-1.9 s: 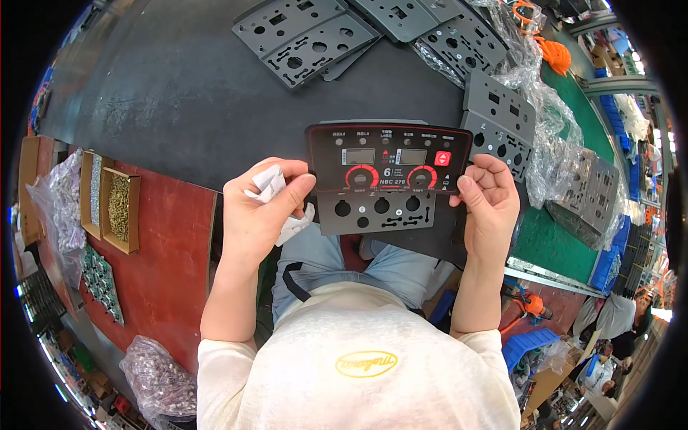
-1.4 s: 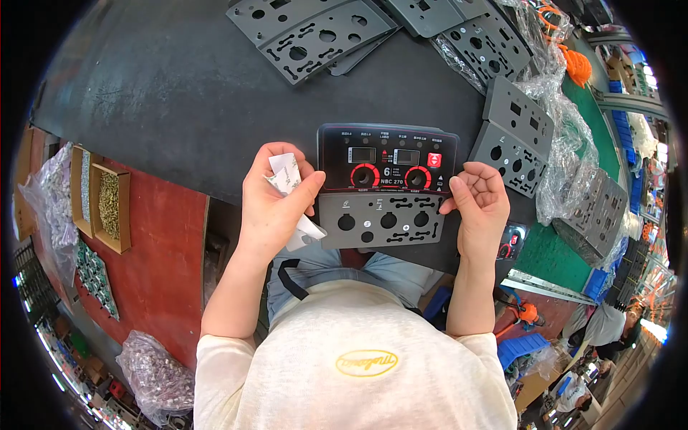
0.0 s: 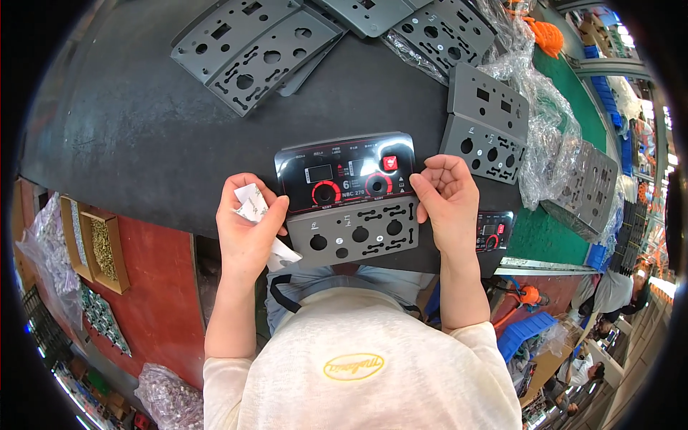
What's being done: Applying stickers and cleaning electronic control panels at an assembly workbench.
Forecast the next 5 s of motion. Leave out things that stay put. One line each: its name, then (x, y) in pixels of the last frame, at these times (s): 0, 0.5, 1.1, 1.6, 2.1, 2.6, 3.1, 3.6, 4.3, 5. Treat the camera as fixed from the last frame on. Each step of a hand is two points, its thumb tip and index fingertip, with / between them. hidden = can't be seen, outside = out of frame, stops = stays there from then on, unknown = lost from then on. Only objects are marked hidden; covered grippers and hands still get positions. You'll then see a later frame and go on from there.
black and red control panel sticker: (346, 173) (345, 174) (347, 175) (346, 173) (346, 175) (342, 175) (345, 173) (343, 172) (361, 170) hidden
gray bent metal panel with cutouts: (349, 205) (349, 205) (349, 205) (349, 205) (349, 205) (349, 205) (349, 205) (349, 205) (359, 201) (78, 196)
crumpled white sticker backing paper: (259, 218) (259, 219) (264, 219) (260, 217) (263, 219) (257, 220) (261, 218) (297, 225) (289, 263) (114, 295)
left hand: (283, 200)/(264, 186) (283, 200)/(263, 186) (288, 201)/(267, 189) (286, 202)/(265, 188) (288, 201)/(266, 188) (284, 202)/(262, 188) (285, 200)/(265, 185) (295, 216)/(301, 184) (304, 248)/(293, 220) (113, 264)/(88, 267)
right hand: (415, 178)/(425, 162) (412, 179)/(424, 164) (416, 178)/(429, 166) (413, 179)/(427, 167) (413, 177)/(428, 167) (409, 177)/(425, 167) (412, 178)/(427, 170) (344, 222)/(361, 167) (409, 206)/(437, 176) (496, 241)/(510, 229)

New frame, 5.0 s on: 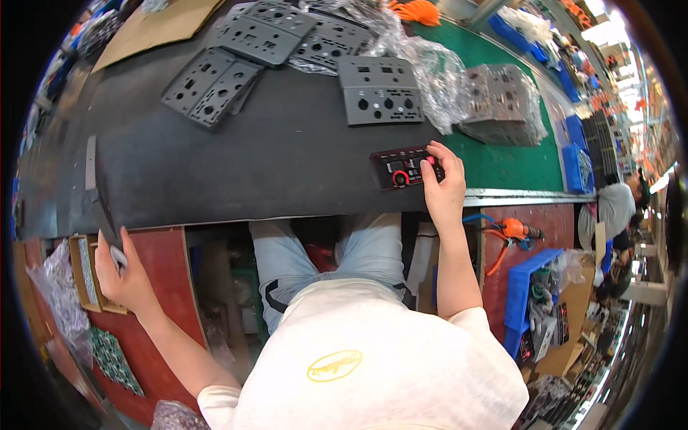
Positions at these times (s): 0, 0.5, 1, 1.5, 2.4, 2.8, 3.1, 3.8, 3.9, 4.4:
gray bent metal panel with cutouts: (98, 193) (133, 189) (130, 195) stops
gray bent metal panel with cutouts: (381, 89) (381, 92) (335, 129) (309, 160) stops
black and red control panel sticker: (406, 168) (406, 168) (406, 168) (406, 168) (405, 161) (405, 158) (406, 155) (394, 163) (374, 173) (295, 225)
crumpled white sticker backing paper: (118, 257) (166, 196) (272, 240) (263, 252) (298, 255) (295, 258) (297, 249) (310, 258) (313, 262) (297, 257)
left hand: (121, 232)/(102, 228) (171, 187)/(163, 176) (268, 193)/(261, 178) (261, 220)/(259, 206) (306, 231)/(310, 215) (308, 235)/(314, 222) (311, 234)/(317, 228) (321, 227)/(323, 218) (331, 235)/(333, 229) (320, 256)/(320, 250)
right hand: (424, 165)/(430, 150) (411, 115)/(429, 109) (388, 135)/(381, 136) (406, 180)/(399, 156) (413, 179)/(409, 171) (412, 175)/(403, 166) (417, 172)/(410, 164) (422, 161)/(405, 145) (398, 181)/(379, 166) (333, 240)/(309, 217)

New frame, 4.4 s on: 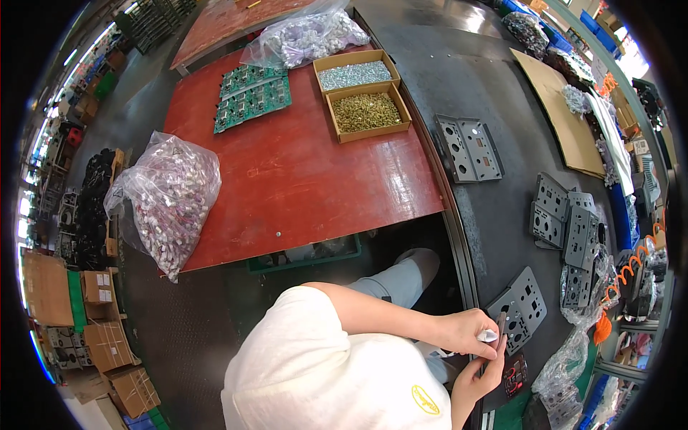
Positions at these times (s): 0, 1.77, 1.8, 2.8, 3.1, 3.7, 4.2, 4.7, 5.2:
black and red control panel sticker: (502, 331) (464, 321) (466, 322) (529, 317) (526, 297) (516, 284) (499, 267) (496, 267) (491, 261)
crumpled white sticker backing paper: (479, 339) (455, 305) (463, 302) (403, 245) (303, 136) (292, 130) (274, 206) (269, 209) (268, 181)
green circuit board sheet: (253, 102) (253, 102) (253, 102) (253, 102) (253, 102) (252, 107) (263, 145) (253, 139) (245, 119)
left hand: (492, 357)/(487, 352) (475, 312)/(476, 307) (475, 306)/(477, 300) (423, 210)/(426, 210) (285, 118)/(288, 119) (278, 111)/(278, 113) (273, 175)/(269, 179) (269, 183)/(263, 191) (260, 149)/(256, 155)
right hand: (487, 356)/(506, 338) (491, 350)/(486, 343) (492, 350)/(486, 344) (544, 364)/(541, 353) (546, 344)/(545, 334) (539, 325)/(537, 316) (530, 293)/(526, 284) (527, 294)/(523, 285) (526, 290)/(522, 280)

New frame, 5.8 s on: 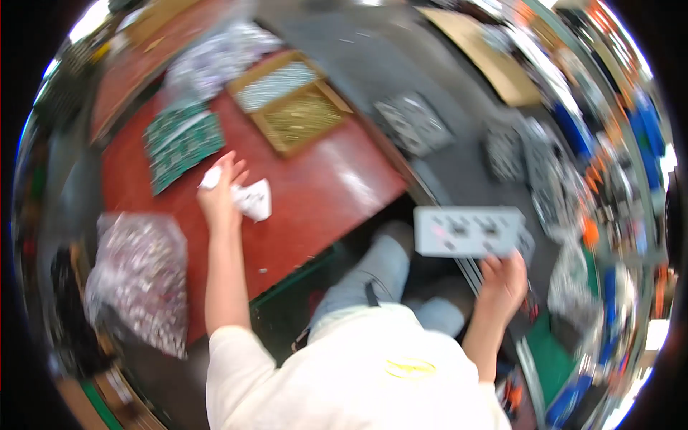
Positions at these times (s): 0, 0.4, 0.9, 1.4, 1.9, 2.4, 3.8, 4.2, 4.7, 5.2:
black and red control panel sticker: (468, 231) (489, 284) (490, 305) (485, 306) (504, 282) (516, 242) (510, 239) (509, 239) (509, 239) (503, 242)
crumpled white sticker backing paper: (245, 196) (447, 300) (447, 307) (459, 291) (470, 262) (485, 226) (481, 222) stops
left hand: (230, 162)/(231, 162) (471, 295)/(465, 289) (465, 308)/(462, 303) (467, 305)/(466, 298) (480, 271)/(481, 266) (498, 226)/(495, 212) (492, 223)/(489, 211) stops
right hand: (516, 256)/(508, 246) (490, 309)/(501, 308) (497, 335)/(508, 333) (505, 314)/(505, 309) (523, 302)/(525, 298) (532, 267)/(534, 263) (526, 264)/(528, 260) stops

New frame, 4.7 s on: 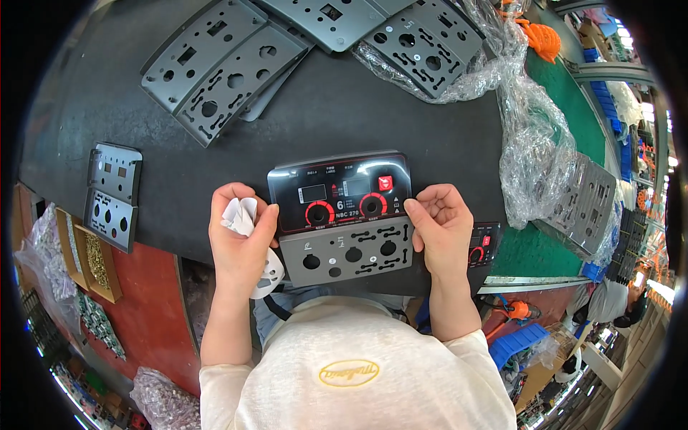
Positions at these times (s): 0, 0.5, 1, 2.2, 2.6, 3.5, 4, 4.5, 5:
gray bent metal panel with cutouts: (344, 224) (344, 224) (344, 224) (344, 224) (344, 224) (337, 275) (281, 258) (231, 245) (121, 160)
black and red control panel sticker: (341, 193) (341, 194) (339, 193) (337, 193) (342, 191) (325, 302) hidden hidden hidden
crumpled white sticker backing paper: (246, 230) (245, 230) (244, 231) (246, 233) (263, 244) (296, 331) (266, 348) (229, 326) (111, 227)
right hand: (411, 201)/(419, 197) (412, 201)/(421, 199) (407, 202)/(418, 201) (406, 199)/(421, 198) (417, 195)/(414, 186) (343, 347)/(368, 348) (371, 284)/(402, 245) (322, 294)/(312, 254) (419, 265)/(416, 238)

